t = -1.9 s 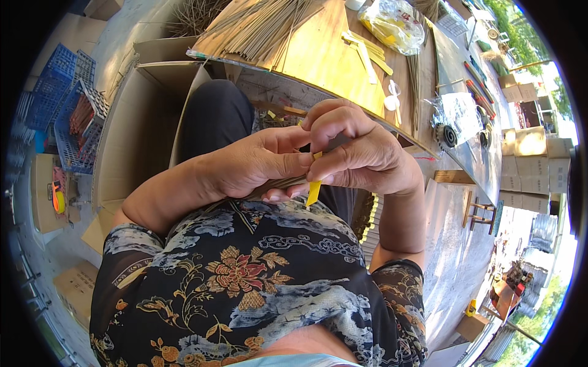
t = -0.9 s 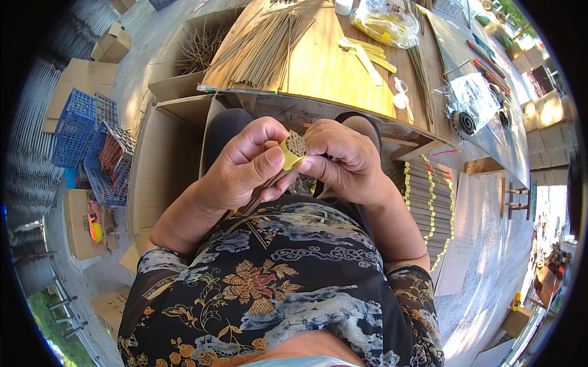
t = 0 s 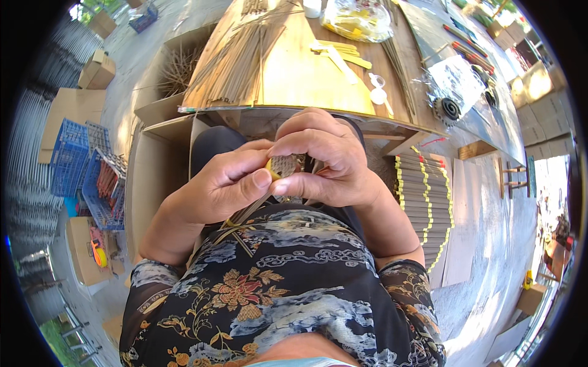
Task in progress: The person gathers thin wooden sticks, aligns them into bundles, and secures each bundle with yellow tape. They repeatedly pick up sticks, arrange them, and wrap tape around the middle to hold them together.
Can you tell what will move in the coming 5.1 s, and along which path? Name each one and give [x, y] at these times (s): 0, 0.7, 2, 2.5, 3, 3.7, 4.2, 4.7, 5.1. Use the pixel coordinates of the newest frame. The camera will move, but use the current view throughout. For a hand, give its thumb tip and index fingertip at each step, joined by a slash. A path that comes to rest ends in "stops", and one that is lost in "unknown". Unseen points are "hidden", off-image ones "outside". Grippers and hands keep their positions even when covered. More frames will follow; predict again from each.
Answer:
stick bundle with yellow bands: [254, 204] [295, 115] [314, 96] [311, 99] [299, 104] [254, 126] [239, 131] [246, 132] [257, 118]
yellow tape strip: [270, 169] [309, 80] [326, 64] [320, 62] [303, 55] [253, 62] [233, 67] [241, 74] [251, 58]
flat wooden glue applicator: [382, 95] [381, 81] [390, 99] [391, 99] [403, 100] [305, 76] [275, 84] [282, 71] [371, 67]
left hand: [268, 178]/[290, 166] [298, 70]/[314, 73] [315, 56]/[331, 55] [308, 55]/[323, 51] [284, 47]/[306, 47] [227, 54]/[269, 59] [217, 65]/[249, 54] [227, 66]/[261, 64] [225, 53]/[267, 56]
right hand: [275, 190]/[276, 152] [384, 88]/[395, 85] [399, 102]/[399, 100] [407, 105]/[407, 106] [420, 114]/[417, 115] [348, 84]/[339, 83] [320, 82]/[309, 83] [333, 76]/[321, 72] [389, 95]/[392, 86]

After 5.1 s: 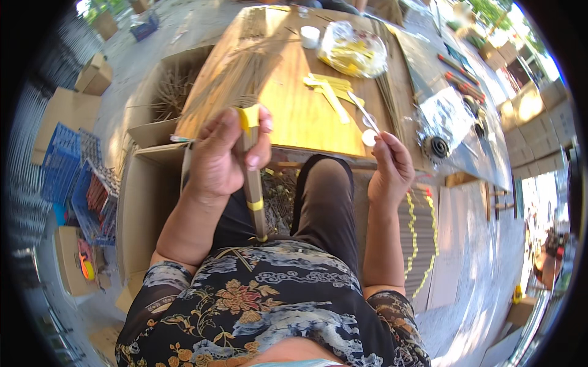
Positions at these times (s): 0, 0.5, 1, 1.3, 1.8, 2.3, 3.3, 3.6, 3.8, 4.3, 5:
stick bundle with yellow bands: [253, 182] [288, 167] [287, 182] [271, 203] [262, 209] [262, 204] [244, 145] [241, 134] [238, 146] [235, 146] [211, 109]
yellow tape strip: [248, 117] [297, 122] [313, 142] [290, 159] [279, 170] [274, 153] [213, 98] [210, 89] [193, 85] [171, 53] hidden
flat wooden glue applicator: [365, 114] [368, 132] [373, 139] stops
left hand: [222, 110]/[264, 115] [285, 114]/[303, 110] [307, 140]/[317, 126] [272, 153]/[308, 152] [256, 155]/[309, 152] [253, 137]/[304, 136] [234, 85]/[245, 91] [230, 77]/[234, 84] [215, 69]/[219, 90] [193, 98]/[231, 88] [206, 98]/[218, 98]
right hand: [379, 144]/[384, 135] [371, 150]/[375, 146] [302, 166]/[310, 115] [288, 171]/[289, 129] [282, 175]/[273, 141] [284, 157]/[267, 124] [241, 160]/[250, 149] [241, 152]/[251, 142] [223, 161]/[239, 139] [255, 184]/[247, 188] [283, 208]/[274, 201]

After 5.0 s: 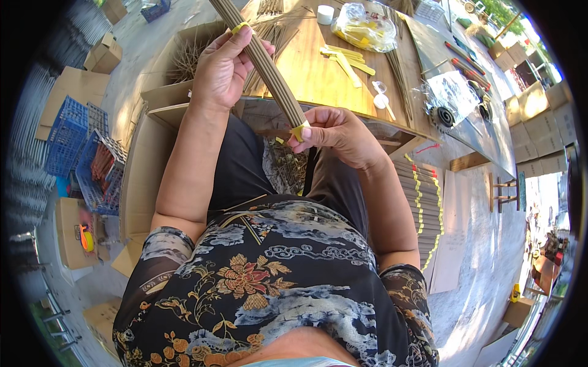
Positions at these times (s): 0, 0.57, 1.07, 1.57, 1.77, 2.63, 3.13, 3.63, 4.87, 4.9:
stick bundle with yellow bands: [248, 39] [308, 31] [345, 93] [348, 129] [349, 130] [420, 202] [413, 194] hidden hidden hidden
left hand: [244, 32]/[253, 34] [312, 51]/[310, 33] [364, 122]/[384, 112] [285, 15]/[313, 31] [292, 12]/[312, 35] [294, 62]/[293, 59] [254, 65]/[253, 64] [179, 105]/[180, 107] [193, 209]/[191, 210] [193, 209]/[190, 209]
right hand: [305, 131]/[295, 130] [338, 123]/[334, 110] [381, 147]/[390, 131] [355, 172]/[348, 164] [354, 173]/[345, 166] [412, 197]/[405, 206] [406, 190]/[404, 199] [385, 196]/[385, 204] [392, 165]/[400, 161] [391, 165]/[399, 161]

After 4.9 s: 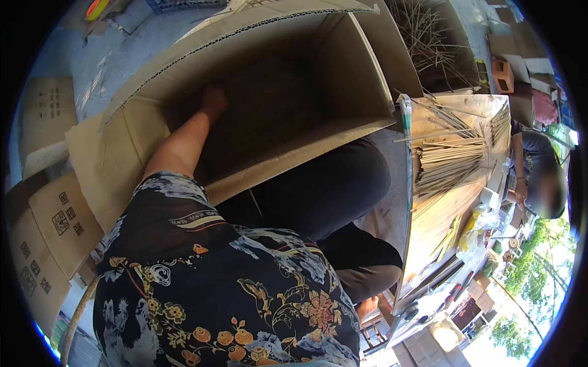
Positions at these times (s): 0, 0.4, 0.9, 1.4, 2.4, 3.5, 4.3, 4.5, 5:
loose bunch of thin sticks: hidden hidden hidden [249, 69] [341, 75] [412, 258] [397, 242] [399, 241] [430, 208]
left hand: [222, 96]/[219, 92] [226, 97]/[223, 92] [224, 93]/[222, 91] [225, 90]/[226, 83] [284, 101]/[293, 58] [368, 257]/[391, 225] [356, 242]/[379, 220] [350, 239]/[371, 216] [383, 238]/[399, 206]
right hand: [367, 289]/[372, 288] [366, 291]/[371, 289] [368, 290]/[370, 289] [370, 289]/[372, 288] [404, 279]/[405, 275] [428, 283]/[435, 271] [423, 257]/[426, 253] [437, 258]/[435, 255] [505, 279]/[512, 244]

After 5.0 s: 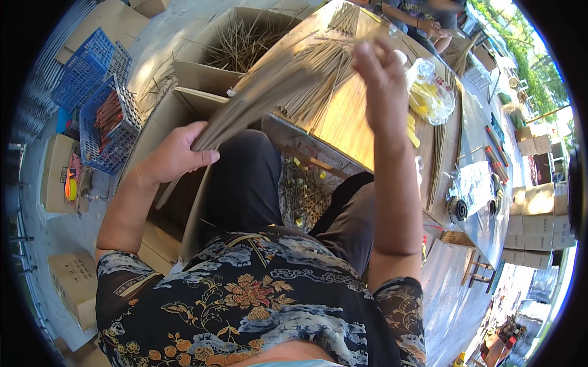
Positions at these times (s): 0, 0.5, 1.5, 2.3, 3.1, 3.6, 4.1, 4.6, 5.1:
loose bunch of thin sticks: [234, 115] [377, 35] [401, 64] [412, 117] [383, 110] [369, 114] [371, 119] [370, 124] [377, 126]
left hand: [220, 154]/[223, 135] [413, 68]/[408, 40] [442, 74]/[437, 46] [348, 124]/[344, 115] [375, 46]/[381, 58] [385, 67]/[386, 72] [386, 90]/[390, 89] [378, 98]/[386, 91] [377, 92]/[384, 78]
right hand: [346, 49]/[358, 39] [340, 110]/[351, 104] [364, 97]/[367, 98] [396, 139]/[391, 153] [380, 145]/[371, 159] [364, 152]/[350, 134] [360, 156]/[346, 150] [359, 166]/[347, 157] [363, 169]/[350, 162]

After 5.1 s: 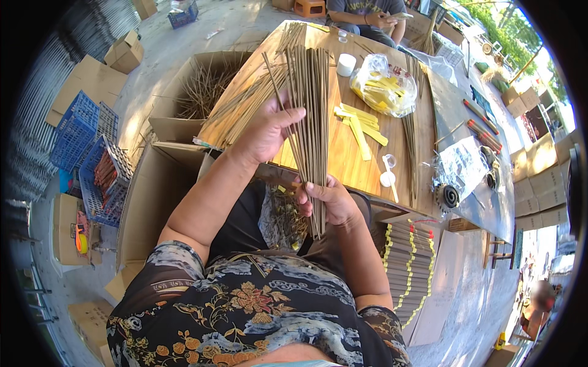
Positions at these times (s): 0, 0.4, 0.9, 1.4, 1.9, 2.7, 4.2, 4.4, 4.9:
loose bunch of thin sticks: [311, 139] [313, 142] [318, 142] [323, 143] [309, 138] [291, 153] [286, 161] [286, 159] [285, 155]
single thin stick: [282, 108] [284, 121] [277, 123] hidden hidden hidden hidden hidden hidden
left hand: [299, 108]/[308, 91] [263, 76]/[269, 76] [253, 63]/[254, 66] [110, 29]/[122, 22] [261, 95]/[268, 89] [281, 124]/[307, 120] [272, 131]/[289, 126] [272, 130]/[290, 124] [285, 124]/[299, 116]

